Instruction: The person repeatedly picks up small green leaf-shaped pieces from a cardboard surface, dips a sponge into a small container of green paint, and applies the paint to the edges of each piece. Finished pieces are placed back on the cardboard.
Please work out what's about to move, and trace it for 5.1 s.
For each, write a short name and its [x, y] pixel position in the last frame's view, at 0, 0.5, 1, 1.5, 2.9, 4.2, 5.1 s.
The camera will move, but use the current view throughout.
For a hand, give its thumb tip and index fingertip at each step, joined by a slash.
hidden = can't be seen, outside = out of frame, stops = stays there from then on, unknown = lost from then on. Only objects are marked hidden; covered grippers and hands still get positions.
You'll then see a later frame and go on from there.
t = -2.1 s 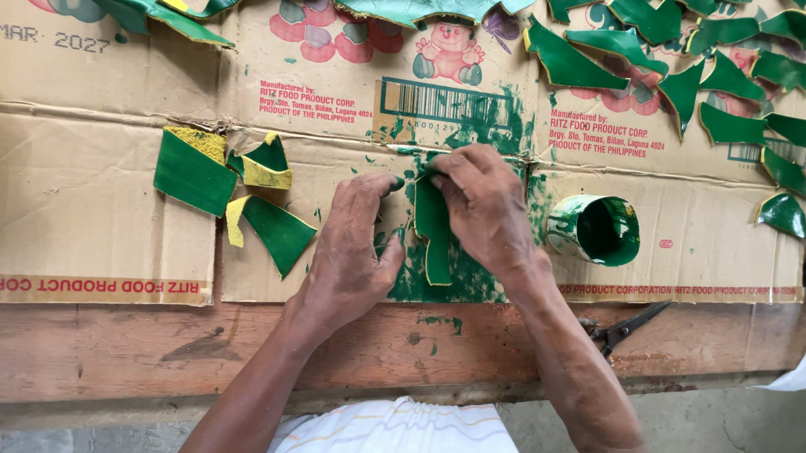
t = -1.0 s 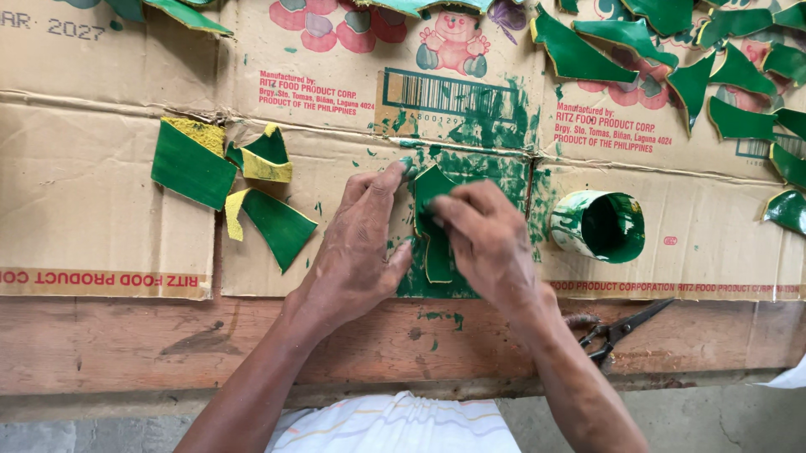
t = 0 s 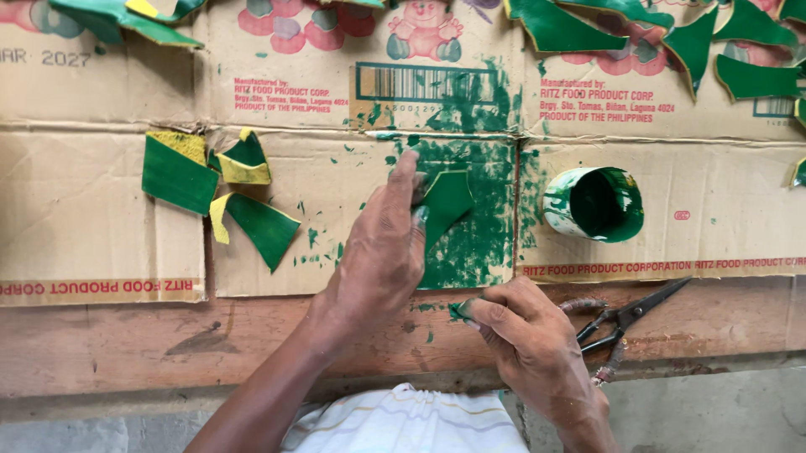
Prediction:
green leaf-shaped piece with a notched stem: [445, 205] [480, 187] outside outside outside stops
green triangular piece with a curled yellow tip: [259, 228] [259, 228] [259, 228] [259, 228] [259, 228] [293, 222] [429, 252]
small paint-soaked green sponge: [458, 310] [540, 333] outside outside [783, 323] [419, 300] [475, 294]
left hand: [421, 224]/[406, 146] [476, 219]/[474, 115] outside outside [746, 294]/outside [352, 274]/[349, 221] [408, 245]/[417, 218]
right hand: [475, 323]/[471, 309] [554, 349]/[567, 336] outside outside [778, 333]/outside [422, 312]/[427, 297] [486, 308]/[492, 294]

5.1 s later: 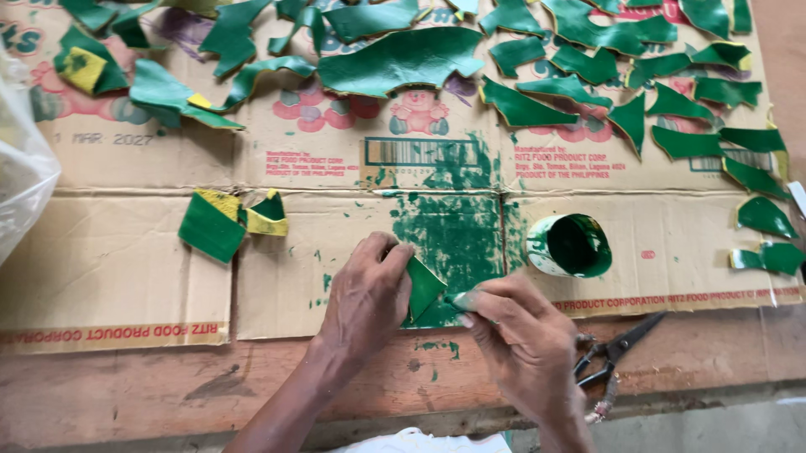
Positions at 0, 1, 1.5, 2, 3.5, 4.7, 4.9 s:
green triangular piece with a curled yellow tip: [422, 287] [437, 268] [452, 274] [452, 271] [425, 268] stops
small paint-soaked green sponge: [456, 299] [565, 238] [579, 237] [576, 234] [433, 236] [423, 310] [423, 310]
left hand: [402, 273]/[408, 250] [412, 305]/[421, 275] [419, 316]/[425, 252] [413, 283]/[435, 246] [414, 282]/[427, 267] [407, 246]/[452, 252] [403, 249]/[451, 256]
right hand: [466, 312]/[468, 296] [573, 244]/[570, 235] [593, 246]/[589, 227] [579, 238]/[581, 230] [440, 241]/[434, 230] [445, 320]/[424, 302] [445, 328]/[426, 308]

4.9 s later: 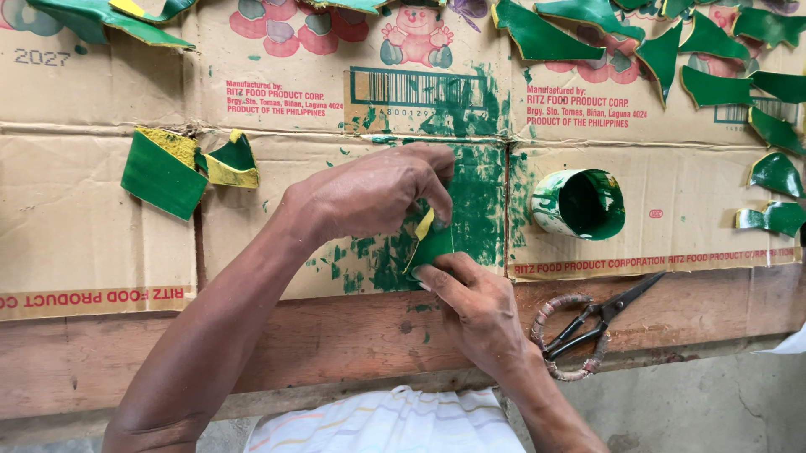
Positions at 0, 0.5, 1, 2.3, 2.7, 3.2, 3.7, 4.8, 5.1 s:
green triangular piece with a curled yellow tip: [432, 240] [441, 250] [445, 251] [449, 245] [440, 250] [445, 247] [439, 243] [436, 224] [436, 224]
small paint-soaked green sponge: [417, 276] [452, 217] [462, 283] [515, 271] [434, 214] [466, 273] [442, 244] [480, 327] [479, 314]
left hand: [397, 207]/[453, 218] [406, 209]/[447, 212] [411, 209]/[447, 210] [409, 189]/[449, 181] [412, 190]/[446, 186] [410, 190]/[451, 182] [416, 189]/[450, 181] [387, 180]/[397, 137] [458, 263]/[430, 184]
right hand: [440, 295]/[421, 275] [463, 224]/[454, 209] [477, 291]/[470, 281] [512, 273]/[506, 270] [447, 229]/[439, 216] [476, 275]/[463, 273] [463, 253]/[448, 244] [497, 339]/[490, 322] [491, 320]/[492, 311]

